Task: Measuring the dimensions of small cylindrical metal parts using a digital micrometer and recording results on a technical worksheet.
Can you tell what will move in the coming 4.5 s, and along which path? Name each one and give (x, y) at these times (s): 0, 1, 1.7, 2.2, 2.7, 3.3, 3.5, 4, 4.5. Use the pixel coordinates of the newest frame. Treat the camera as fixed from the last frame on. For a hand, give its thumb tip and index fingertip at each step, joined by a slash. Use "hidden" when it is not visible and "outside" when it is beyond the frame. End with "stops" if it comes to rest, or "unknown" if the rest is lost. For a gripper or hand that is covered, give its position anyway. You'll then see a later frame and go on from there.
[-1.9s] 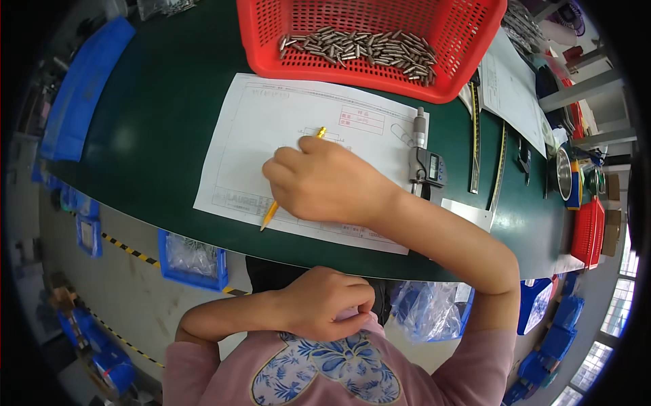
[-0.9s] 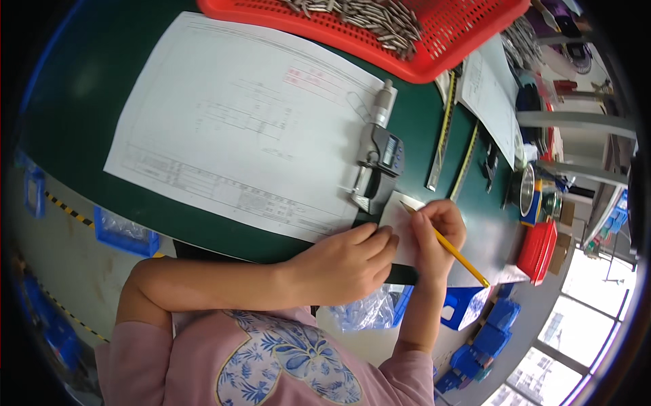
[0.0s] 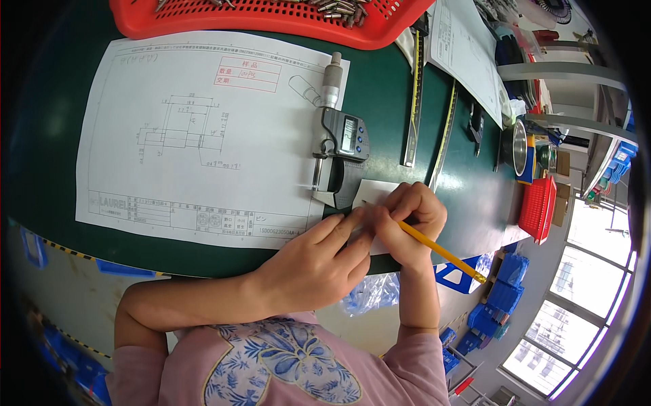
yellow pencil: (426, 242) (432, 241) (438, 237) (437, 238) (426, 240) (428, 242) (429, 246) (438, 249) (438, 244)
right hand: (377, 208)/(398, 219) (384, 208)/(407, 220) (393, 204)/(413, 209) (391, 203)/(414, 216) (382, 205)/(403, 218) (383, 207)/(404, 220) (384, 208)/(404, 222) (396, 206)/(413, 220) (395, 207)/(416, 220)

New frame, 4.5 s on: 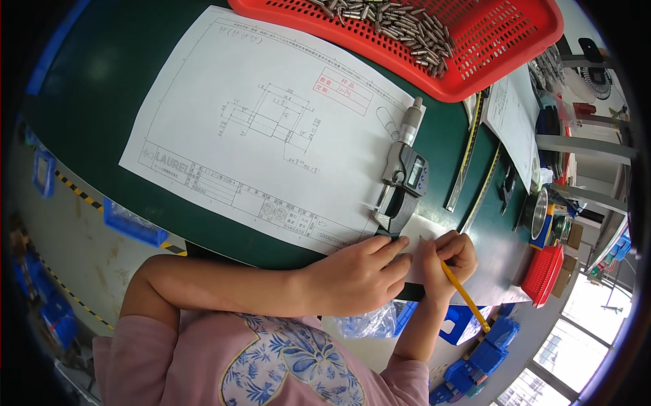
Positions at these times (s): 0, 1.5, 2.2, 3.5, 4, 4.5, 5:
yellow pencil: (456, 283) (451, 294) (431, 300) (514, 183) (471, 121) (482, 121) (482, 121)
digital micrometer: (406, 168) (406, 168) (406, 168) (406, 168) (406, 168) (403, 150) (441, 147)
small metal pin: hidden hidden hidden hidden (289, 28) (316, 64) (316, 72)
right hand: (427, 243)/(442, 258) (427, 263)/(440, 269) (422, 276)/(438, 256) (504, 189)/(500, 166) (440, 164)/(453, 145) (411, 173)/(429, 148) (462, 119)/(432, 121)

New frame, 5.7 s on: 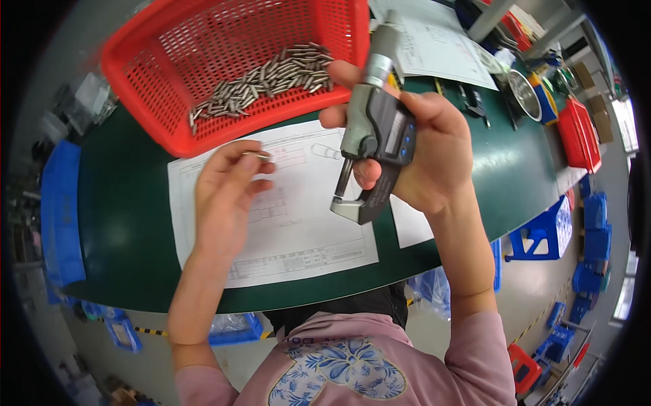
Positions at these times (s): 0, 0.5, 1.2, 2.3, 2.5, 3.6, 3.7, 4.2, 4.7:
digital micrometer: (376, 124) (369, 162) (372, 154) (361, 169) (359, 171) stops
small metal pin: (255, 155) (282, 188) (299, 201) (305, 212) (307, 216) stops
left hand: (247, 158)/(255, 146) (279, 192)/(284, 179) (297, 208)/(303, 194) (299, 216)/(304, 203) (301, 219)/(306, 205) (305, 225)/(312, 210) (305, 225)/(312, 210) (306, 226)/(315, 211) (303, 225)/(310, 208)
right hand: (413, 96)/(334, 75) (398, 120)/(339, 143) (408, 131)/(360, 144) (390, 122)/(344, 159) (385, 125)/(342, 158) (387, 125)/(339, 158) (388, 125)/(339, 157) (385, 124)/(330, 161) (382, 123)/(329, 165)

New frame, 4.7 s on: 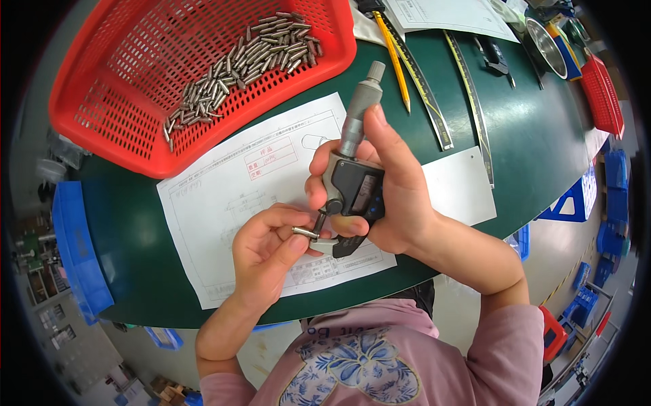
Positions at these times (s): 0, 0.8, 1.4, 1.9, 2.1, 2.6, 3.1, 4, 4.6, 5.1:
small metal pin: (305, 233) (309, 234) (308, 233) (310, 231) (310, 231) (307, 233) (309, 232) (307, 233) (303, 229) (173, 123)
left hand: (302, 240)/(308, 218) (302, 238)/(303, 220) (301, 238)/(299, 222) (300, 237)/(305, 216) (301, 238)/(306, 218) (300, 238)/(297, 220) (300, 239)/(297, 219) (301, 239)/(299, 220) (298, 236)/(295, 213) (184, 122)/(179, 116)
right hand: (382, 103)/(320, 170) (381, 108)/(323, 170) (383, 108)/(319, 164) (378, 112)/(320, 161) (380, 109)/(319, 163) (377, 108)/(317, 166) (377, 113)/(316, 164) (380, 110)/(317, 165) (378, 104)/(318, 165) (379, 138)/(326, 138)

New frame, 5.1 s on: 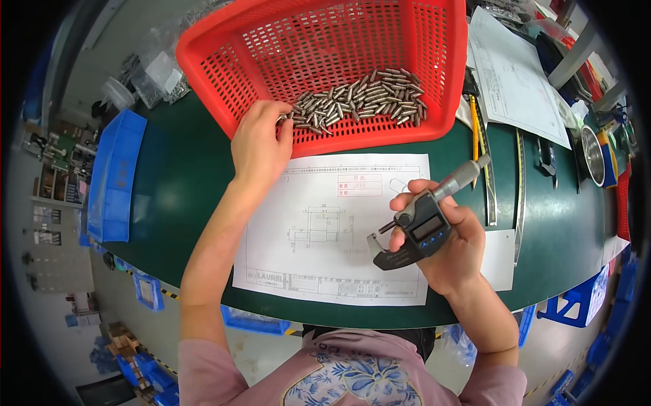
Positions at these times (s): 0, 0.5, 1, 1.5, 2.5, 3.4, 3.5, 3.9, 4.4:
digital micrometer: (423, 220) (425, 218) (427, 227) (420, 233) stops
small metal pin: hidden (333, 113) (362, 242) (367, 257) stops
left hand: (294, 120)/(292, 113) (339, 113)/(334, 105) (359, 246)/(363, 235) (364, 263)/(368, 251) (360, 261)/(362, 247) (362, 263)/(365, 251) stops
right hand: (453, 200)/(414, 185) (452, 201)/(413, 185) (464, 176)/(411, 201) (455, 180)/(402, 212) (457, 178)/(400, 210) (449, 181)/(399, 210) (447, 182)/(398, 211) (451, 180)/(400, 210) (452, 181)/(396, 211)

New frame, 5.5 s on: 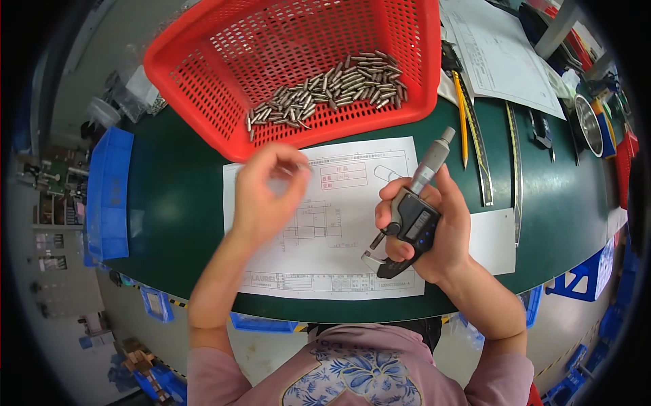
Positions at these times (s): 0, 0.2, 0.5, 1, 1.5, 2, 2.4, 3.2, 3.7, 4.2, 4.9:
small metal pin: (303, 167) (290, 112) hidden hidden hidden hidden hidden hidden hidden hidden hidden
small metal pin: hidden hidden hidden (355, 234) (360, 245) (353, 246) (353, 245) (355, 249) (355, 249) (355, 250) (288, 132)
left hand: (304, 172)/(303, 161) (292, 114)/(293, 105) (327, 106)/(327, 101) (343, 229)/(352, 219) (347, 243)/(356, 231) (349, 252)/(351, 236) (349, 249)/(350, 233) (348, 252)/(347, 234) (347, 250)/(349, 234) (345, 255)/(348, 235) (294, 139)/(292, 130)

